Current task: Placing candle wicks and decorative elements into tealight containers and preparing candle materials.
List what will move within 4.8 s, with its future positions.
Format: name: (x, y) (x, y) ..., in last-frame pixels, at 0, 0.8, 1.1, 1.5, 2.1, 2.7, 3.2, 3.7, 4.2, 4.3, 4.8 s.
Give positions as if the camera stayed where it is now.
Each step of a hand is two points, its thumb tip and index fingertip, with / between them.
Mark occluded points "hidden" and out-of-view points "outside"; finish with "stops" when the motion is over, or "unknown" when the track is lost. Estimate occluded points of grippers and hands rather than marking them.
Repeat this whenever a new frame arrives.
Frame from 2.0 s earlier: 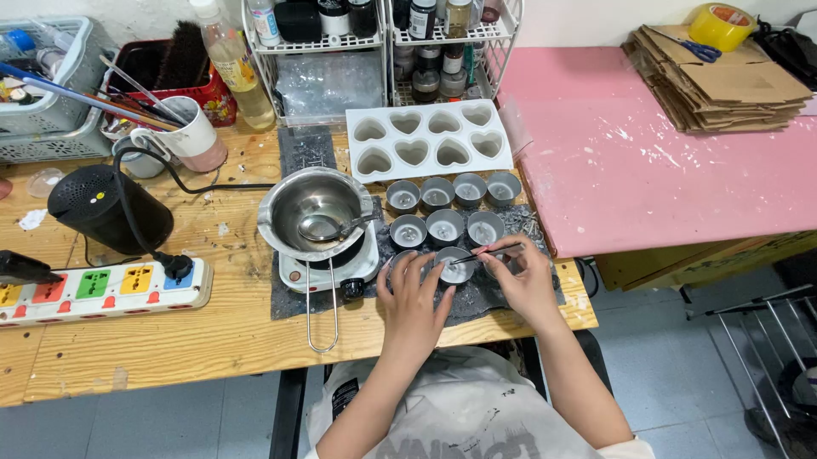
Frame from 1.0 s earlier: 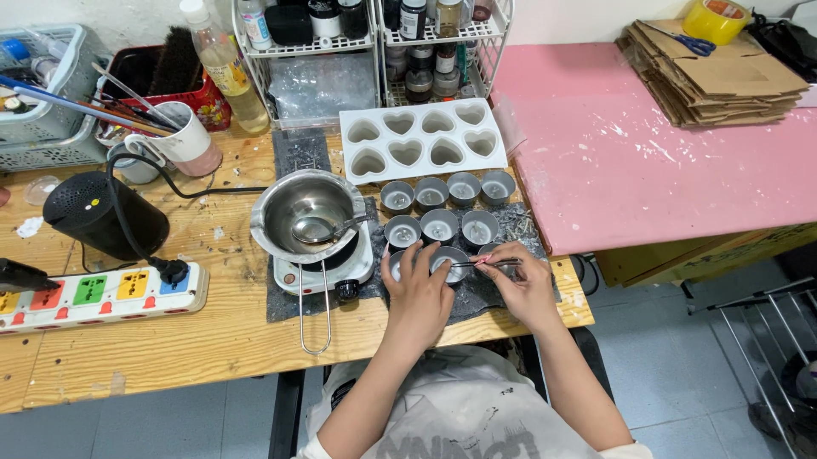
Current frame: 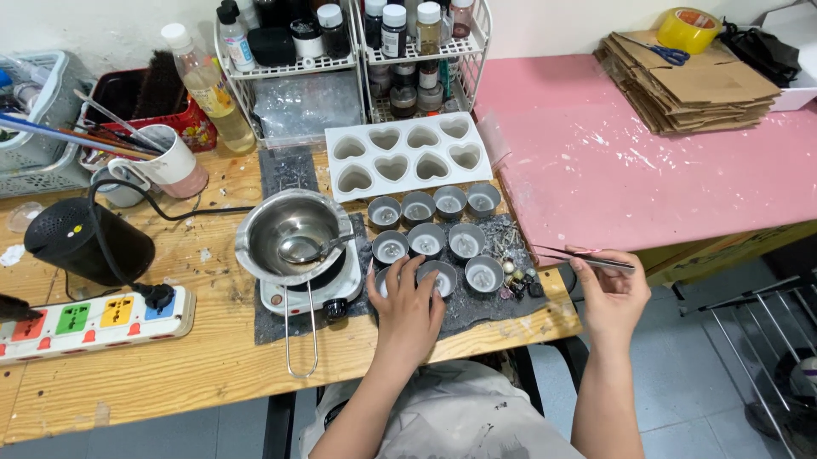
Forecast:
metal tweezers: (583, 258) (507, 183) (505, 178) (514, 173) (449, 188) (449, 178) (546, 190) (532, 191) stops
left hand: (437, 297)/(432, 277) (484, 266)/(474, 239) (482, 267)/(472, 239) (480, 264)/(466, 237) (460, 251)/(427, 224) (461, 254)/(427, 227) (470, 257)/(443, 227) (478, 257)/(467, 230) (497, 259)/(487, 234) (501, 258)/(492, 230) (481, 244)/(477, 222)
right hand: (577, 263)/(598, 254) (506, 187)/(512, 179) (506, 181)/(512, 173) (512, 178)/(522, 167) (450, 193)/(454, 182) (451, 182)/(458, 170) (550, 196)/(559, 190) (538, 213)/(544, 201) (513, 222)/(511, 207) stops

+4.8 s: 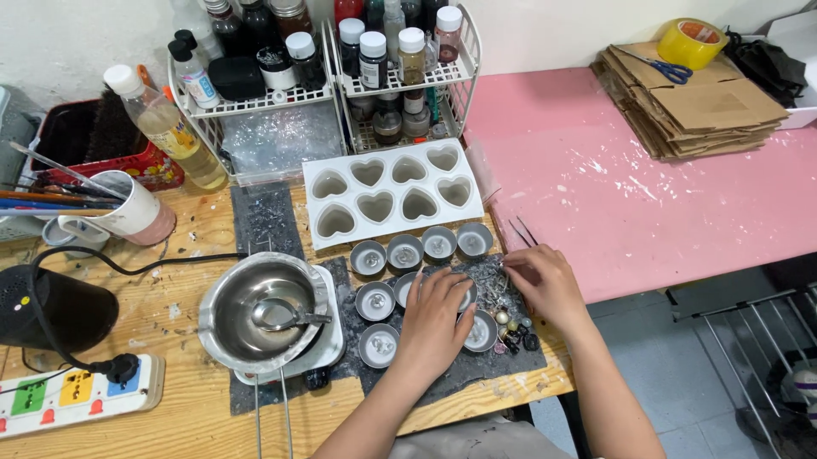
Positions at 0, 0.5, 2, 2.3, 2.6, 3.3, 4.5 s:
short candle wick with metal tab: (503, 265) (481, 288) (475, 287) (471, 286) (467, 283) (485, 273) (458, 200)
left hand: (471, 309)/(468, 283) (474, 300)/(477, 286) (468, 300)/(467, 282) (464, 299)/(462, 282) (461, 297)/(458, 278) (462, 295)/(452, 271) (444, 264)/(412, 244)
right hand: (509, 271)/(508, 258) (488, 301)/(490, 288) (493, 293)/(517, 284) (488, 291)/(514, 275) (488, 285)/(519, 271) (499, 272)/(526, 262) (461, 200)/(465, 184)

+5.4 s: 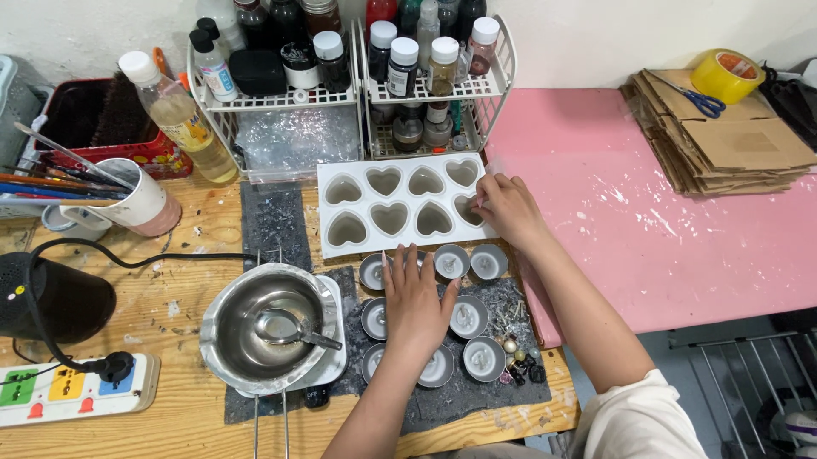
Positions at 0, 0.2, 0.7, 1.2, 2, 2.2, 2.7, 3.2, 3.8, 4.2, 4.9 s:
short candle wick with metal tab: hidden hidden hidden hidden (513, 303) (500, 299) (490, 282) (485, 281) (433, 180) (418, 173) (414, 173)
left hand: (457, 282)/(427, 255) (456, 282)/(427, 256) (460, 290)/(430, 262) (465, 296)/(437, 265) (486, 305)/(478, 271) (497, 314)/(498, 289) (478, 296)/(484, 272) (478, 293)/(483, 269) (466, 289)/(431, 256) stops
right hand: (475, 211)/(481, 192) (475, 212)/(484, 192) (512, 270)/(528, 255) (521, 312)/(523, 298) (517, 315)/(524, 302) (504, 311)/(521, 297) (508, 288)/(534, 280) (507, 281)/(536, 277) (447, 175)/(452, 166) (418, 167)/(422, 155) (419, 168)/(419, 164)

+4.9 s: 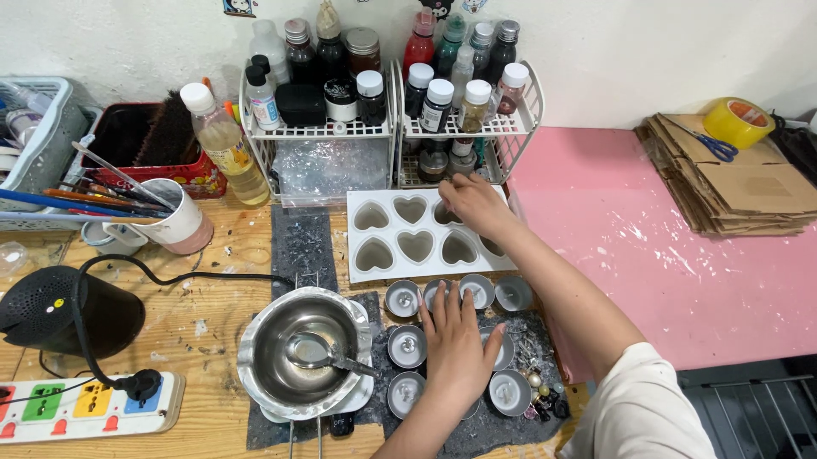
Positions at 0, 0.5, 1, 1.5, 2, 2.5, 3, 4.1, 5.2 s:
short candle wick with metal tab: hidden hidden hidden hidden hidden (540, 341) (542, 331) (496, 204) (488, 202)
left hand: (502, 327)/(461, 292) (503, 327)/(463, 292) (502, 329)/(462, 293) (490, 330)/(478, 301) (520, 362)/(520, 337) (539, 356)/(529, 332) (532, 343)/(534, 325) (482, 303)/(442, 275) (485, 304)/(445, 278)
right hand: (451, 205)/(451, 201) (452, 207)/(443, 197) (447, 208)/(447, 203) (528, 247)/(542, 233) (551, 366)/(557, 344) (551, 341)/(568, 332) (554, 333)/(587, 322) (497, 200)/(506, 185) (489, 199)/(495, 185)

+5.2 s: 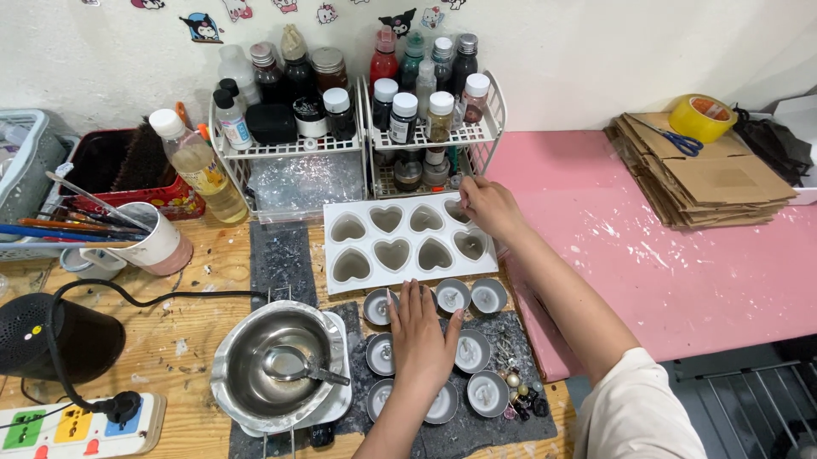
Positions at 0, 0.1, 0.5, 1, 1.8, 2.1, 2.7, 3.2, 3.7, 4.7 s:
left hand: (460, 312)/(421, 288) (461, 312)/(422, 288) (462, 314)/(422, 289) (461, 315)/(424, 292) (485, 355)/(492, 330) (487, 355)/(492, 332) (492, 338)/(495, 320) (487, 334)/(495, 318) (490, 338)/(491, 312) (490, 341)/(488, 322)
right hand: (463, 207)/(467, 193) (463, 209)/(467, 194) (461, 209)/(465, 194) (460, 209)/(467, 194) (521, 335)/(524, 320) (517, 334)/(515, 320) (504, 337)/(525, 328) (491, 337)/(522, 337) (497, 337)/(530, 339) (508, 333)/(545, 334)

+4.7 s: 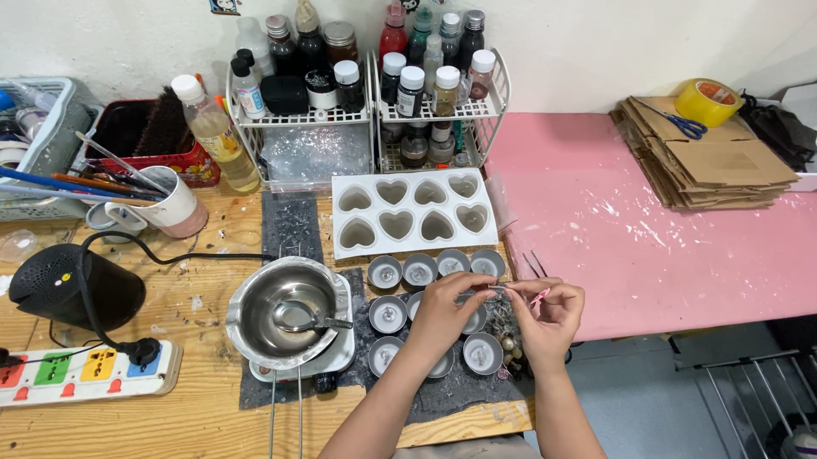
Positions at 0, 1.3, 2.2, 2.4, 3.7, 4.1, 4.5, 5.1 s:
short candle wick with metal tab: (499, 288) (359, 194) (349, 193) (350, 193) (355, 203) stops
left hand: (493, 296)/(492, 279) (452, 277)/(413, 255) (453, 276)/(417, 257) (454, 276)/(418, 258) (451, 288)/(455, 274) (480, 308)/(483, 294) (489, 310)/(490, 296) (506, 320)/(508, 297)
right hand: (511, 293)/(547, 293) (367, 192)/(371, 172) (353, 194)/(352, 176) (354, 194)/(353, 177) (495, 241)/(516, 224) (510, 321)/(517, 306) (514, 315)/(528, 305) (526, 308)/(537, 298)

